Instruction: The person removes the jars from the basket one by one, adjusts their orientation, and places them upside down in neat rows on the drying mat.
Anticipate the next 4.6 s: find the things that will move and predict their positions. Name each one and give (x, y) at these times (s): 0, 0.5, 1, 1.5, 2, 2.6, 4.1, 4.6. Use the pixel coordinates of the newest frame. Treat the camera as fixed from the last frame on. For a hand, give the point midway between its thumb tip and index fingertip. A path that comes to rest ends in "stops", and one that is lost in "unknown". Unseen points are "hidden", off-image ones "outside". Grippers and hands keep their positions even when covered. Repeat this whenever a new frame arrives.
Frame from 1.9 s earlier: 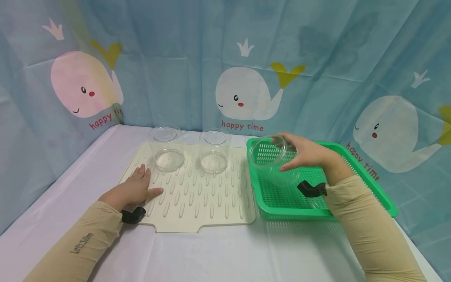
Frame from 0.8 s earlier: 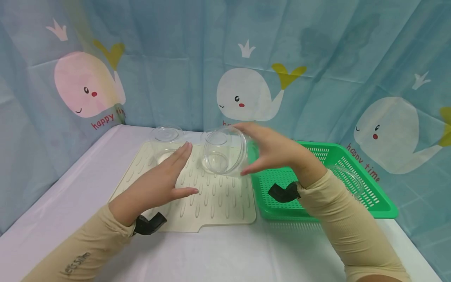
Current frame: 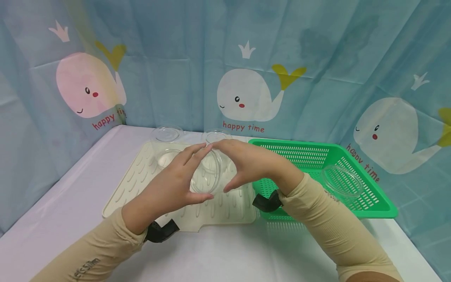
clear plastic jar: (211, 168) (210, 162) (208, 147) (212, 154) (211, 148) (215, 147) (201, 149) (178, 161)
left hand: (207, 172) (194, 164) (179, 149) (184, 154) (181, 157) (142, 150) unknown
right hand: (210, 170) (222, 151) (233, 145) (230, 146) (226, 137) (226, 139) (208, 140) (181, 154)

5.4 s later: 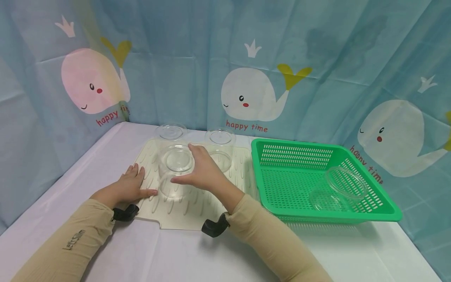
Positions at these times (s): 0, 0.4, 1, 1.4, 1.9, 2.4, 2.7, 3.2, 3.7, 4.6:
clear plastic jar: (339, 190) (339, 190) (339, 190) (339, 190) (339, 190) (339, 190) (339, 190) (339, 189) (320, 189) (282, 176)
right hand: (175, 161) (172, 161) (170, 160) (173, 153) (205, 133) (267, 128) (304, 139) (329, 168) (317, 165) (289, 168)

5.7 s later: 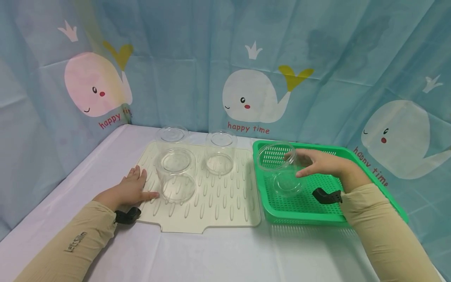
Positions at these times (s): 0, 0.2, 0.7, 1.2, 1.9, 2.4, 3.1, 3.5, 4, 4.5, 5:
clear plastic jar: (280, 168) (279, 166) (277, 166) (274, 158) (233, 162) (222, 179) (225, 164) (224, 163) (227, 165) (235, 156) (240, 149)
right hand: (287, 166) (288, 160) (277, 160) (273, 153) (233, 163) (224, 178) (236, 154) (243, 153) (245, 153) (249, 146) (252, 142)

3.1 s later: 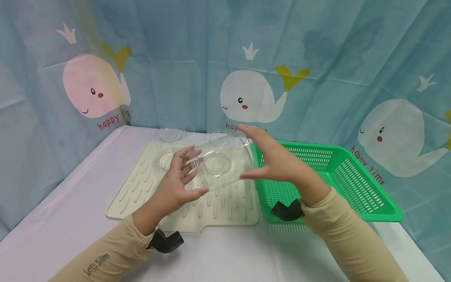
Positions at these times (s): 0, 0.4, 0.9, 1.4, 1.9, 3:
clear plastic jar: (222, 162) (221, 161) (223, 163) (232, 154) (237, 148) (222, 157)
left hand: (196, 168) (194, 165) (199, 171) (175, 158) (143, 168) unknown
right hand: (233, 153) (240, 153) (242, 152) (246, 145) (249, 141) (225, 148)

